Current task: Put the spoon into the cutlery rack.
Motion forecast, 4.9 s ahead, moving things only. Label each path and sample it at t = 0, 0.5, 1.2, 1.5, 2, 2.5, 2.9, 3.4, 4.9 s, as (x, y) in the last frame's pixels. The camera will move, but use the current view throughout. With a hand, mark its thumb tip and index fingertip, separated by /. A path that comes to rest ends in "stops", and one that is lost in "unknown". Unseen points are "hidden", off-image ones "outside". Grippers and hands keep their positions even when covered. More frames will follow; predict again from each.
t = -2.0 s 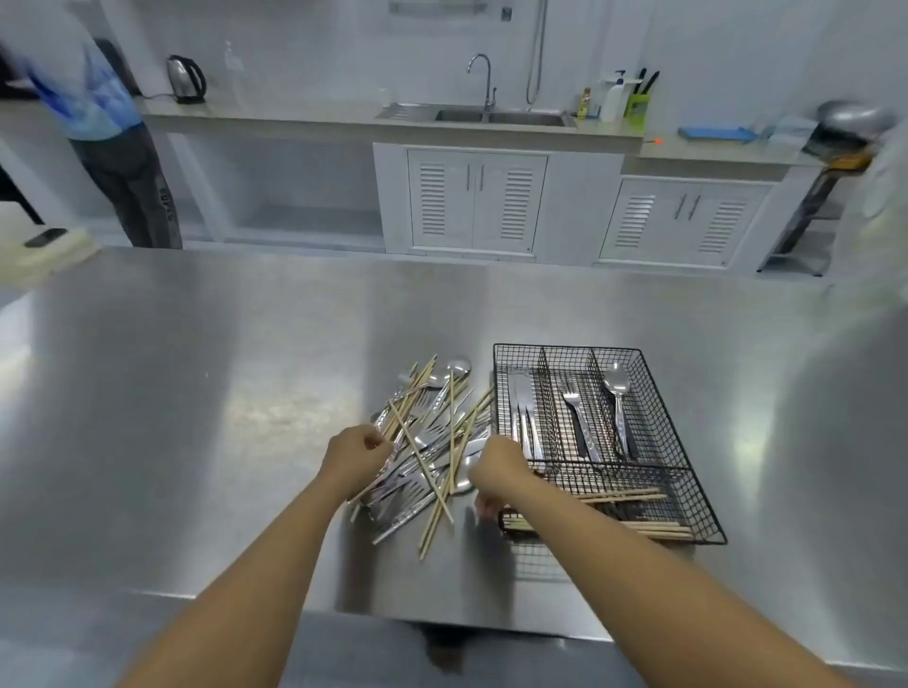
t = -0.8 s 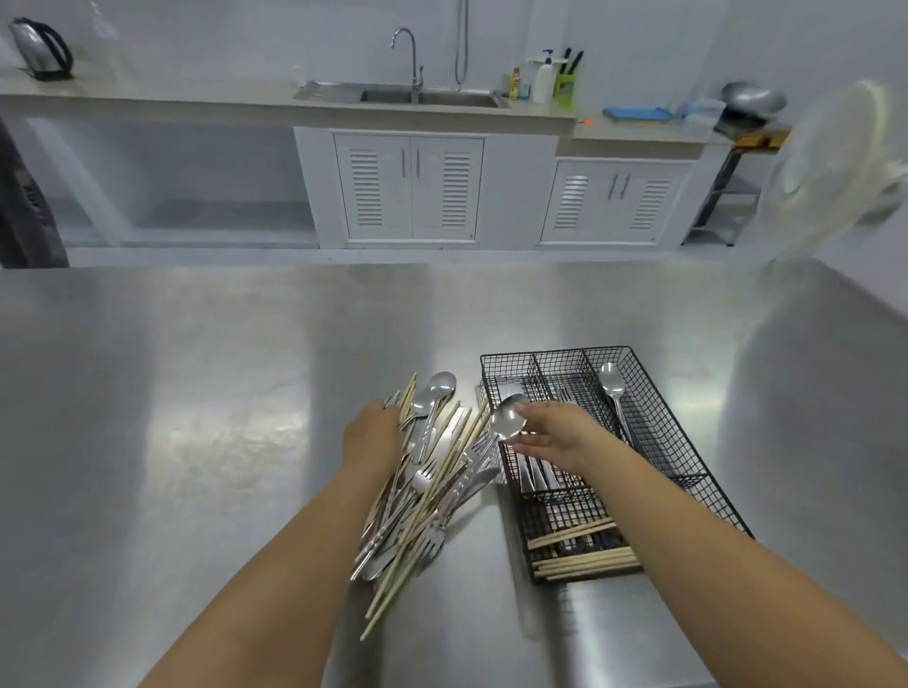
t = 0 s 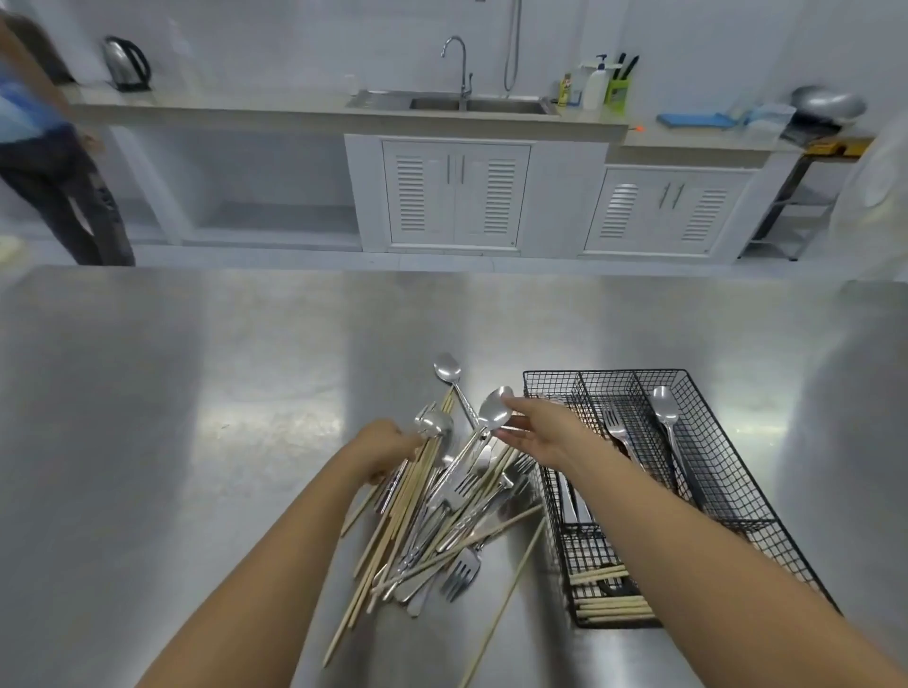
metal spoon: (492, 413) (460, 402) hidden hidden hidden hidden hidden hidden hidden
metal spoon: (457, 386) (457, 386) (467, 398) (517, 371) (700, 421) (690, 434) stops
bunch of metal spoons: (427, 433) (425, 407) (431, 408) (473, 400) (644, 421) (715, 432) (701, 434) (709, 427) (713, 440)
left hand: (420, 437)/(410, 458) (433, 431)/(445, 444) (436, 411)/(459, 426) (472, 415)/(492, 418) (629, 426)/(643, 442) (706, 437)/(714, 447) (692, 445)/(677, 425) (691, 431)/(707, 433) (468, 522)/(466, 508)
right hand: (498, 400)/(499, 409) (481, 390)/(476, 398) (477, 421)/(480, 420) (538, 416)/(531, 407) (720, 476)/(717, 470) (742, 451)/(725, 462) (787, 443)/(774, 452) (742, 458)/(752, 469) (697, 456)/(685, 461)

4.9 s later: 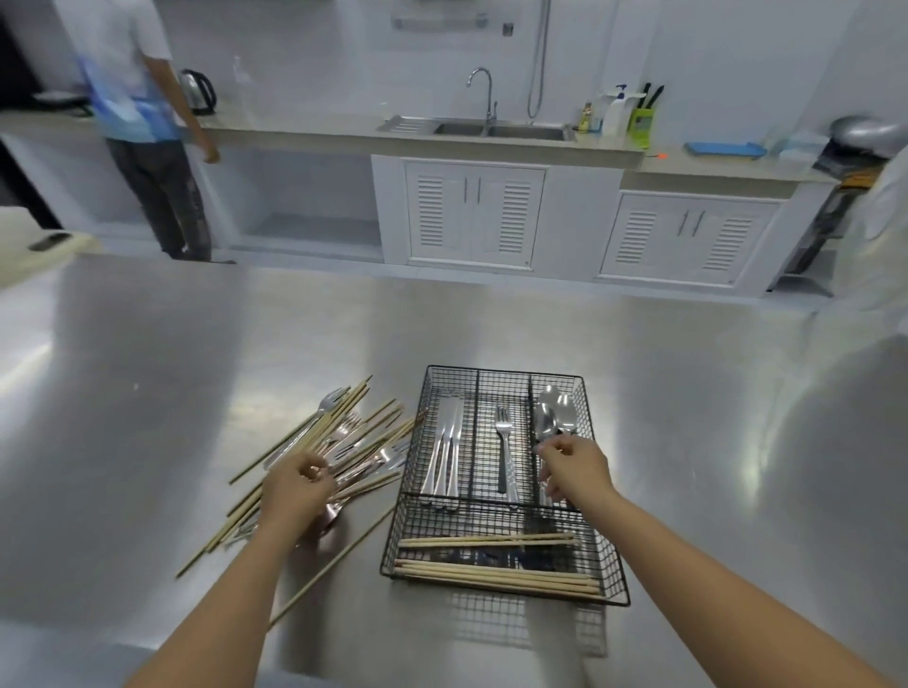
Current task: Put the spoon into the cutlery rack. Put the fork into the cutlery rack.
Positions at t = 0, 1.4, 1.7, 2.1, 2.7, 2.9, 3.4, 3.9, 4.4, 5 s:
bunch of metal forks: (338, 444) (291, 429) (295, 449) (300, 454) (287, 454) (290, 432) (326, 417) (265, 424) (251, 424) (254, 438)
metal fork: (327, 516) (327, 516) (327, 516) (327, 516) (355, 506) (345, 480) (348, 405) hidden hidden hidden
left hand: (329, 481)/(331, 470) (283, 427)/(305, 438) (299, 431)/(309, 437) (323, 437)/(330, 446) (298, 429)/(307, 429) (308, 433)/(306, 428) (340, 442)/(343, 434) (291, 408)/(298, 415) (267, 411)/(274, 419) (271, 410)/(290, 410)
right hand: (542, 447)/(534, 451) (356, 462)/(362, 472) (334, 440)/(335, 449) (306, 450)/(304, 461) (344, 518)/(351, 523) (341, 487)/(338, 495) (342, 404)/(328, 424) unknown

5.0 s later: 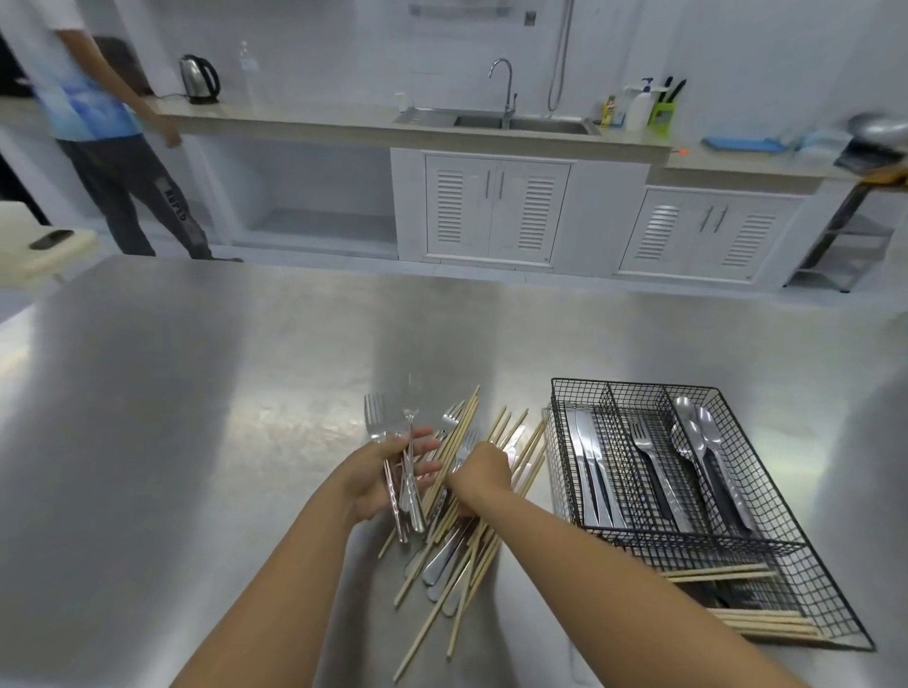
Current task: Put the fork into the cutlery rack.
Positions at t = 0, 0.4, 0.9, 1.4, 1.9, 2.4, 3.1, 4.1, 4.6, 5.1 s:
bunch of metal forks: (396, 468) (389, 465) (407, 465) (419, 432) (418, 430) (436, 428) (507, 435) (677, 433) (682, 464) (662, 470)
left hand: (413, 437)/(434, 436) (409, 440)/(427, 439) (428, 440)/(438, 448) (433, 454)/(428, 454) (425, 452)/(414, 444) (430, 446)/(426, 454) (522, 435)/(528, 451) (692, 455)/(690, 445) (668, 446)/(650, 447) (513, 436)/(520, 442)
right hand: (457, 477)/(464, 469) (446, 463)/(450, 467) (436, 459)/(428, 463) (466, 459)/(465, 462) (474, 465)/(470, 468) (479, 467)/(473, 470) (521, 421)/(503, 424) (744, 433)/(718, 436) (727, 431)/(704, 435) (684, 430)/(666, 429)

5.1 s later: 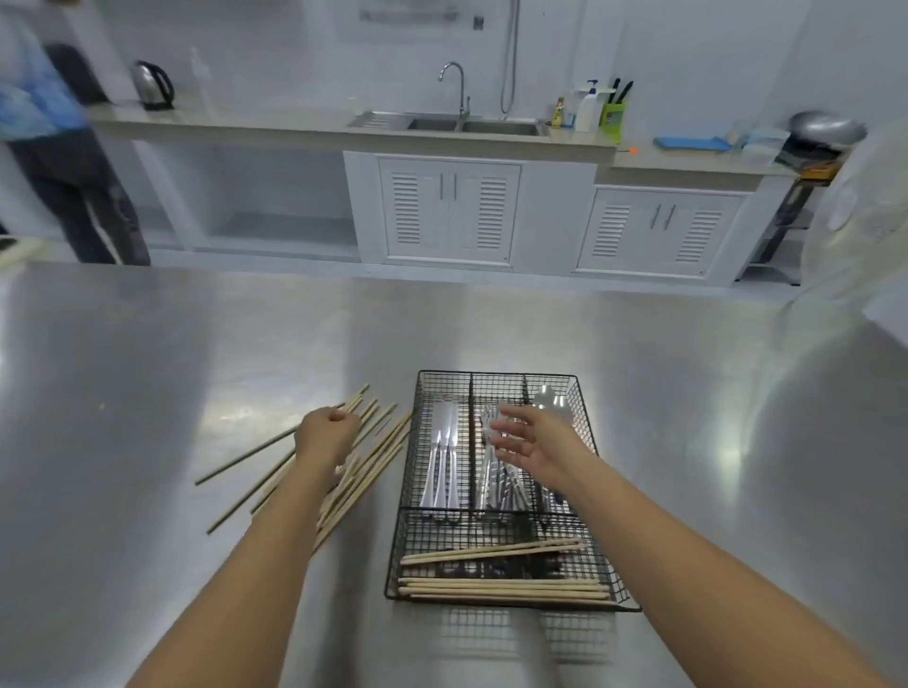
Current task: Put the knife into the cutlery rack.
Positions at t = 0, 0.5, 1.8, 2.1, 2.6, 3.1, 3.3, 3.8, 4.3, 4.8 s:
metal table knife: hidden hidden (273, 524) (273, 524) (292, 526) (330, 491) (395, 441) (428, 452) stops
bunch of table knives: (338, 479) (338, 479) (333, 496) (297, 465) (275, 474) (284, 497) (319, 478) (334, 479) (334, 480) (325, 478)
left hand: (351, 423)/(359, 429) (336, 531)/(303, 513) (330, 494)/(316, 493) (293, 452)/(302, 460) (272, 488)/(275, 465) (303, 499)/(284, 500) (323, 521)/(305, 506) (327, 516)/(314, 504) (315, 505)/(309, 489) (325, 483)/(313, 512)
right hand: (505, 413)/(496, 413) (378, 443)/(367, 447) (339, 511)/(352, 511) (298, 534)/(321, 529) (310, 538)/(320, 532) (341, 483)/(353, 501) (406, 440)/(408, 452) (446, 468)/(447, 467) (425, 446)/(417, 442) (376, 476)/(367, 475)

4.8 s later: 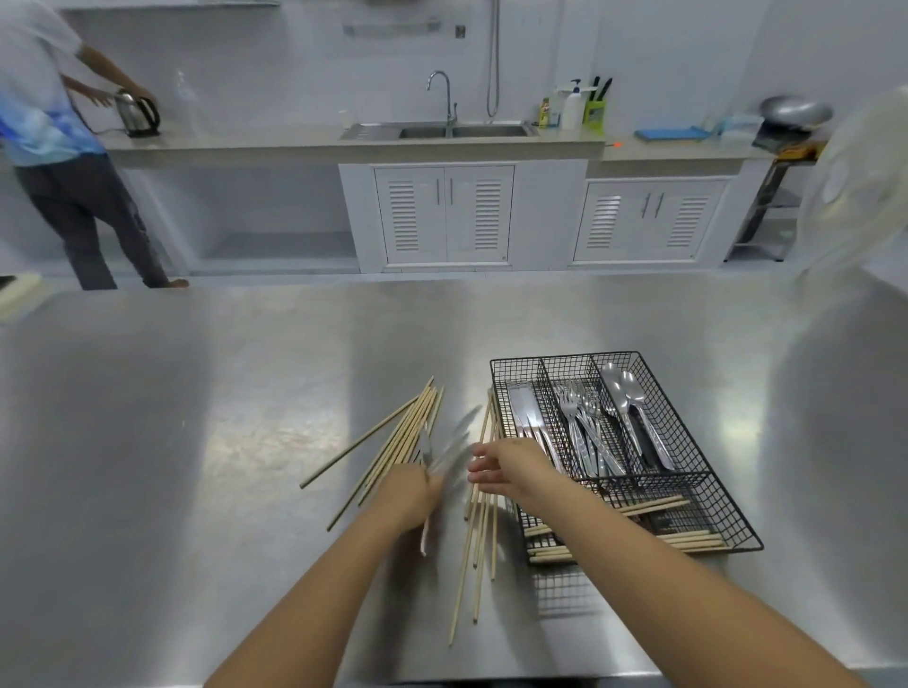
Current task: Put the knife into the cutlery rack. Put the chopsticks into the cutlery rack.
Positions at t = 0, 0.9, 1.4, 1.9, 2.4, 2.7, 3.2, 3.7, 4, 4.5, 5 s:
bunch of table knives: (437, 465) (372, 441) (411, 416) (508, 420) (531, 431) (538, 419) (530, 425) stops
metal table knife: hidden (413, 455) (427, 498) (550, 463) (599, 424) (582, 418) (552, 421) stops
bundle of wooden chopsticks: (418, 451) (418, 451) (418, 451) (418, 451) (418, 451) (418, 451) (418, 451) (422, 422) (404, 439) (479, 467) (476, 470)
left hand: (438, 470)/(431, 498) (386, 430)/(398, 429) (425, 412)/(439, 409) (517, 414)/(536, 424) (534, 432)/(529, 429) (522, 419)/(533, 417) (491, 400)/(498, 392) (422, 450)/(415, 454) (410, 458)/(344, 435) (508, 470)/(431, 438) (490, 481)/(436, 441)
right hand: (485, 458)/(473, 459) (383, 519)/(393, 503) (416, 509)/(423, 505) (589, 485)/(595, 469) (626, 466)/(623, 446) (589, 456)/(583, 431) (551, 447)/(555, 430) (549, 437)/(540, 437) (511, 457)/(501, 457) (528, 467)/(513, 458) (531, 474)/(517, 473)

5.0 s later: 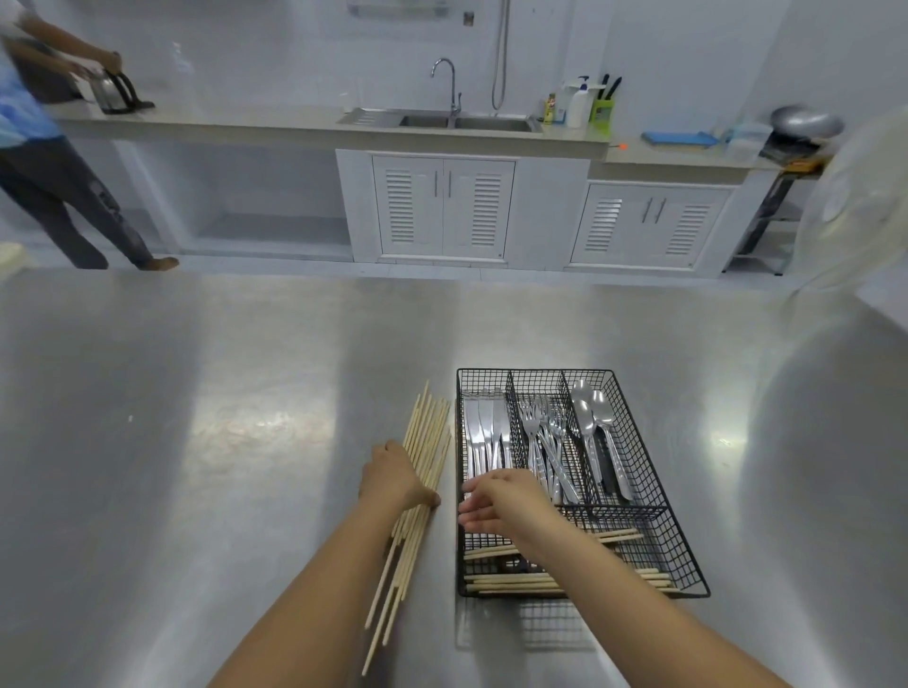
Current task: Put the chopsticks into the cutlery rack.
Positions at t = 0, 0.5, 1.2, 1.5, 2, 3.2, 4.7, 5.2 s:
bundle of wooden chopsticks: (411, 496) (375, 486) (360, 478) (360, 475) (349, 481) (365, 479) (336, 372) (371, 397)
left hand: (441, 499)/(390, 452) (397, 490)/(379, 480) (382, 487)/(367, 472) (376, 487)/(365, 479) (369, 487)/(364, 475) (395, 466)/(403, 467) (370, 367)/(373, 362) (400, 424)/(390, 428)
right hand: (477, 499)/(463, 497) (397, 514)/(450, 479) (394, 531)/(439, 488) (399, 496)/(456, 472) (419, 514)/(462, 479) (422, 499)/(421, 502) (478, 440)/(428, 460) (517, 432)/(451, 437)

